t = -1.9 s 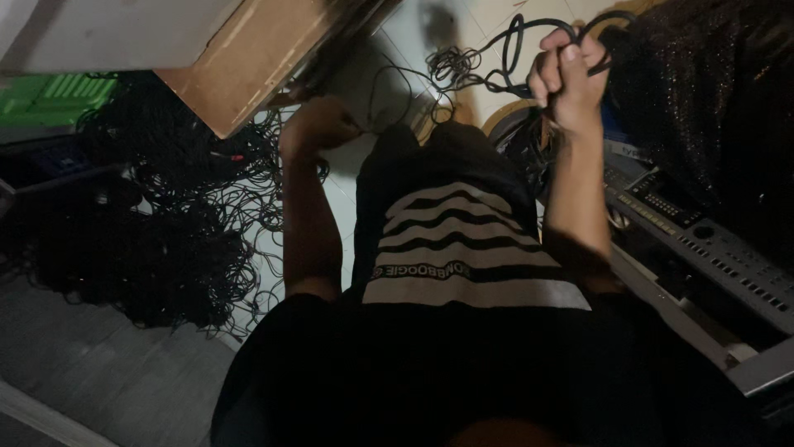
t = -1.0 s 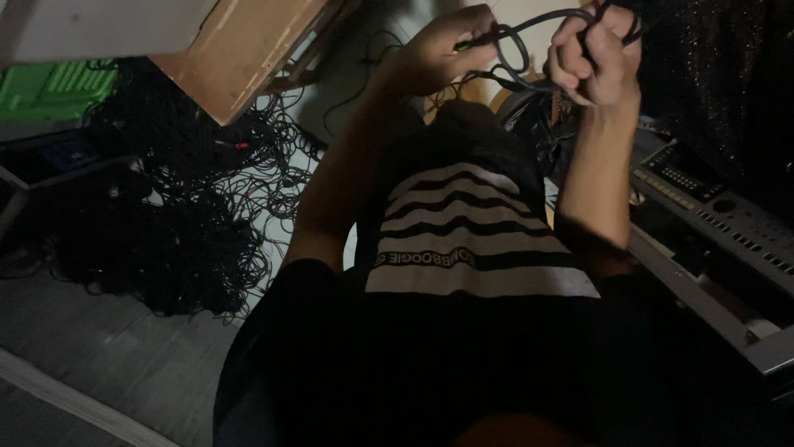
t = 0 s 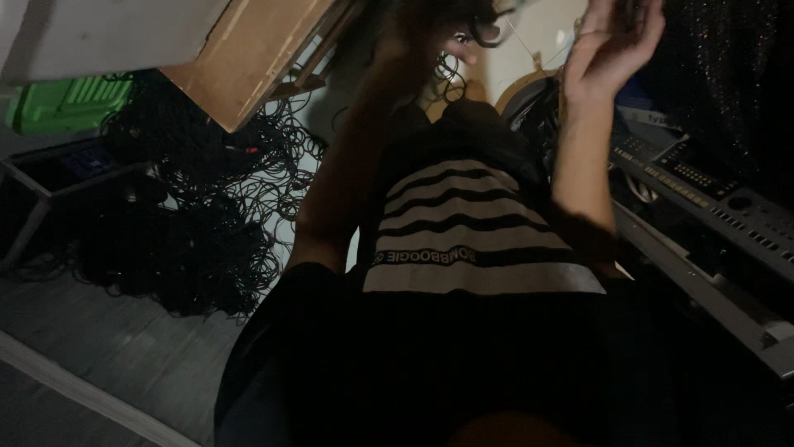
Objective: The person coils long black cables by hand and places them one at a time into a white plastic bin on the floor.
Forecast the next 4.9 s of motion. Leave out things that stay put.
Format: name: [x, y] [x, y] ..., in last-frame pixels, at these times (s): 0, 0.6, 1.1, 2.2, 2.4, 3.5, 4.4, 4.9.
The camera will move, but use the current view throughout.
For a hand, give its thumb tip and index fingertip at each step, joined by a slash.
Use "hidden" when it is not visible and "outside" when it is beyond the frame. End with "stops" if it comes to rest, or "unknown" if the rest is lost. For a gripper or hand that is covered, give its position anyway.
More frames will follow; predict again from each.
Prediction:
long black cable: [478, 31] [459, 60] [451, 27] [470, 54] [475, 62] [427, 40] [417, 60] [438, 50]
left hand: [444, 9]/outside [460, 34]/[468, 16] [339, 1]/outside [474, 68]/[476, 63] [470, 38]/[483, 32] [351, 35]/[355, 19] [365, 97]/[363, 73] [434, 60]/[434, 44]
right hand: [649, 16]/outside [454, 40]/[464, 8] outside/[548, 1] outside [509, 40]/[490, 39] [672, 7]/[642, 16] [455, 42]/[454, 48] [519, 16]/[513, 22]

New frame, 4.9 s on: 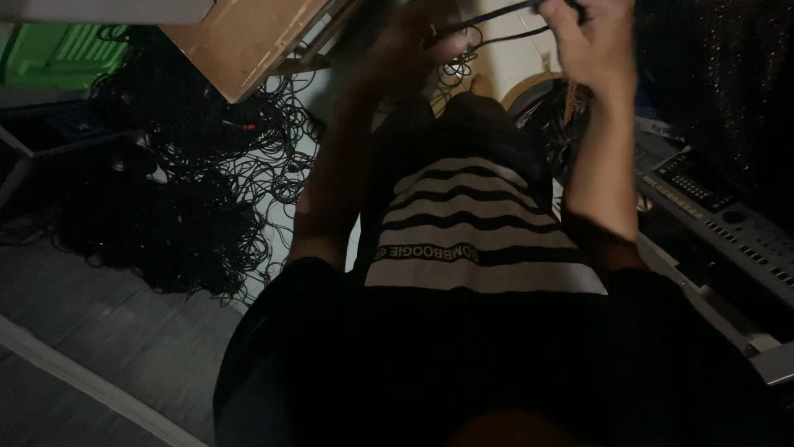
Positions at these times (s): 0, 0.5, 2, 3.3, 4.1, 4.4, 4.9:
long black cable: [469, 35] [477, 18] [460, 50] [484, 47] [502, 38] [492, 40] [497, 52]
left hand: [464, 45]/[466, 28] [348, 21]/[334, 24] [341, 37]/[329, 40] [475, 95]/[465, 66] [384, 66]/[374, 66] [465, 85]/[452, 80] [292, 50]/[280, 41]
right hand: [558, 7]/[551, 13] outside [581, 29]/[576, 51] [515, 66]/[521, 83] [578, 19]/[582, 51] [503, 67]/[512, 77] [565, 24]/[561, 51]

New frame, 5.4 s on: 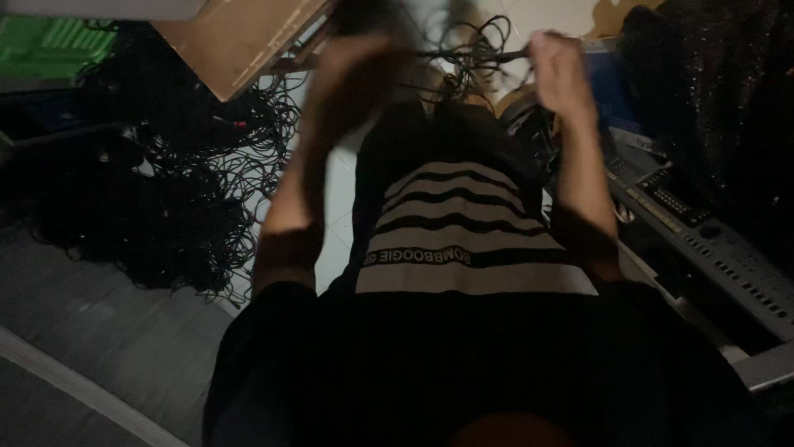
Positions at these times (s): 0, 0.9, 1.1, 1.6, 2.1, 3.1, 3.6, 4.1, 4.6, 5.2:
long black cable: [465, 60] [469, 61] [472, 44] [466, 36] [477, 48] [471, 77] [460, 60] [464, 54] [481, 58] [473, 51]
left hand: [386, 60]/[400, 53] [386, 103]/[356, 91] [463, 98]/[449, 97] [333, 47]/[325, 57] [457, 52]/[451, 50] [476, 72]/[468, 56] [459, 43]/[466, 40] [466, 30]/[464, 22] [490, 64]/[494, 50] [462, 67]/[452, 72]
right hand: [536, 38]/[538, 67] [503, 62]/[508, 75] [481, 76]/[490, 84] [510, 47]/[516, 59] [492, 91]/[499, 88] [476, 62]/[479, 51] [477, 58]/[479, 50] [503, 37]/[497, 38] [568, 24]/[561, 22] [549, 51]/[546, 45]

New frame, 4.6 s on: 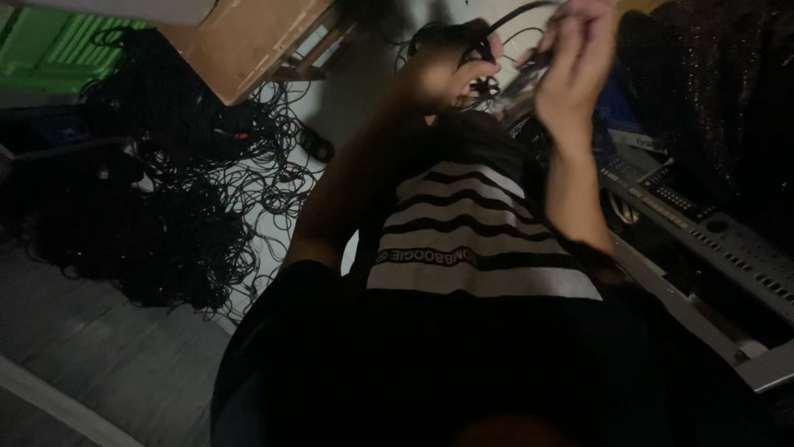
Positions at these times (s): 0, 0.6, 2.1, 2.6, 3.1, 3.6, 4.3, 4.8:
long black cable: [486, 52] [478, 46] [507, 43] [446, 45] [460, 43] [456, 45] [499, 49] [513, 52]
left hand: [496, 58]/[499, 44] [467, 62]/[457, 68] [505, 77]/[509, 60] [475, 108]/[471, 114] outside outside [522, 40]/[545, 90] [489, 46]/[529, 27]
right hand: [575, 16]/[568, 15] [555, 45]/[552, 40] [504, 58]/[516, 32] [494, 53]/[510, 77] [474, 71]/[472, 110] [477, 51]/[475, 89] [497, 88]/[490, 106] [512, 96]/[503, 123]

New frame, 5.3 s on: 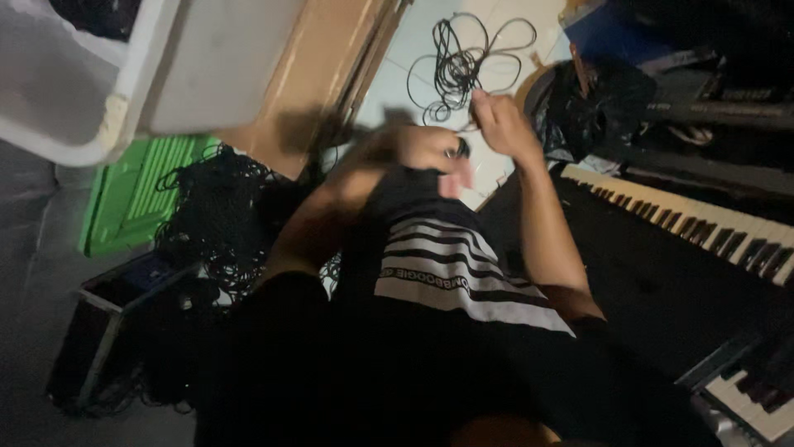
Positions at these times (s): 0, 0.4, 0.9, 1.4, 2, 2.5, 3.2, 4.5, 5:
long black cable: [459, 87] [453, 80] [423, 68] [447, 42] [429, 56] [426, 77] [406, 61] [389, 81] [405, 80]
left hand: [466, 173]/[458, 174] [418, 37]/[472, 90] [367, 16]/[440, 22] [392, 12]/[435, 14] [432, 76]/[418, 97] [447, 133]/[445, 144] [416, 70]/[416, 67] [434, 118]/[402, 94] [372, 62]/[403, 43]
right hand: [477, 97]/[484, 122] [469, 85]/[457, 76] [445, 91]/[450, 113] [457, 71]/[463, 102] [431, 70]/[431, 80] [426, 75]/[440, 90] [422, 60]/[429, 91] [406, 84]/[409, 88] [462, 32]/[475, 66]

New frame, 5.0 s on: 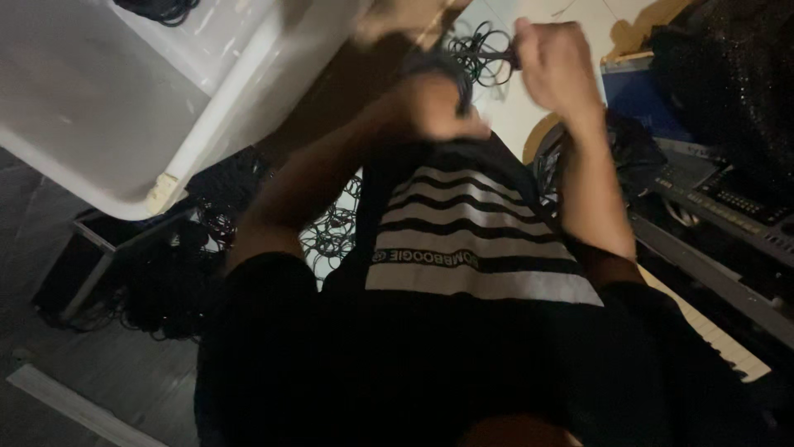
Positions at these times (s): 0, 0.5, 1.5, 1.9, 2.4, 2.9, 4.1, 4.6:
long black cable: [462, 65] [476, 62] [474, 98] [485, 90] [482, 79] [490, 92] [517, 142] [520, 82]
left hand: [444, 42]/[479, 28] [459, 24]/[492, 67] [470, 144]/[462, 143] [494, 40]/[505, 72] [471, 43]/[485, 55] [469, 65]/[473, 71] [482, 190]/[491, 188] [556, 108]/[553, 105]
right hand: [531, 27]/[531, 66] [498, 81]/[492, 106] [536, 54]/[528, 82] [509, 81]/[491, 85] [502, 94]/[513, 70] [525, 93]/[526, 87] unknown

